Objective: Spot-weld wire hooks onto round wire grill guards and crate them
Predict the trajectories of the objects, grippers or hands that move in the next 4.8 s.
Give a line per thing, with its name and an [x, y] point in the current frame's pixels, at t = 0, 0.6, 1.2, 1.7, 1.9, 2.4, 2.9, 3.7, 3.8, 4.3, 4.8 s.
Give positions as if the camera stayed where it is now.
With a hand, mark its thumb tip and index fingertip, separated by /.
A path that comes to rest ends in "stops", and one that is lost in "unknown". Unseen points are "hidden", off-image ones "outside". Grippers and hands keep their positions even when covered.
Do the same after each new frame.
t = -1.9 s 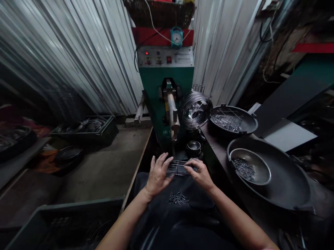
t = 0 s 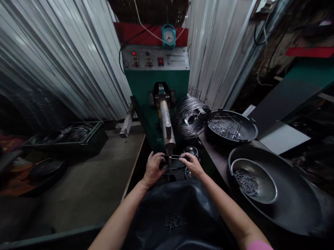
round wire grill guard: [174, 165] [173, 166] [169, 165] [179, 169] [173, 169] [169, 169] [168, 168] [170, 166] [170, 166] [173, 170] [170, 166]
left hand: [164, 165]/[164, 162] [165, 164]/[164, 161] [179, 184]/[178, 173] [183, 176]/[175, 170] [176, 176]/[169, 170] [174, 174]/[167, 168] [173, 172]/[166, 168] [173, 168]/[166, 165] [172, 167]/[165, 164] [167, 168]/[164, 168] [161, 159]/[160, 161]
right hand: [180, 159]/[181, 160] [180, 157]/[180, 158] [192, 165]/[191, 166] [194, 176]/[192, 177] [186, 174]/[184, 177] [180, 168]/[182, 171] [176, 165]/[178, 160] [179, 162]/[179, 167] [178, 161]/[178, 166] [188, 175]/[187, 176] [178, 161]/[177, 163]

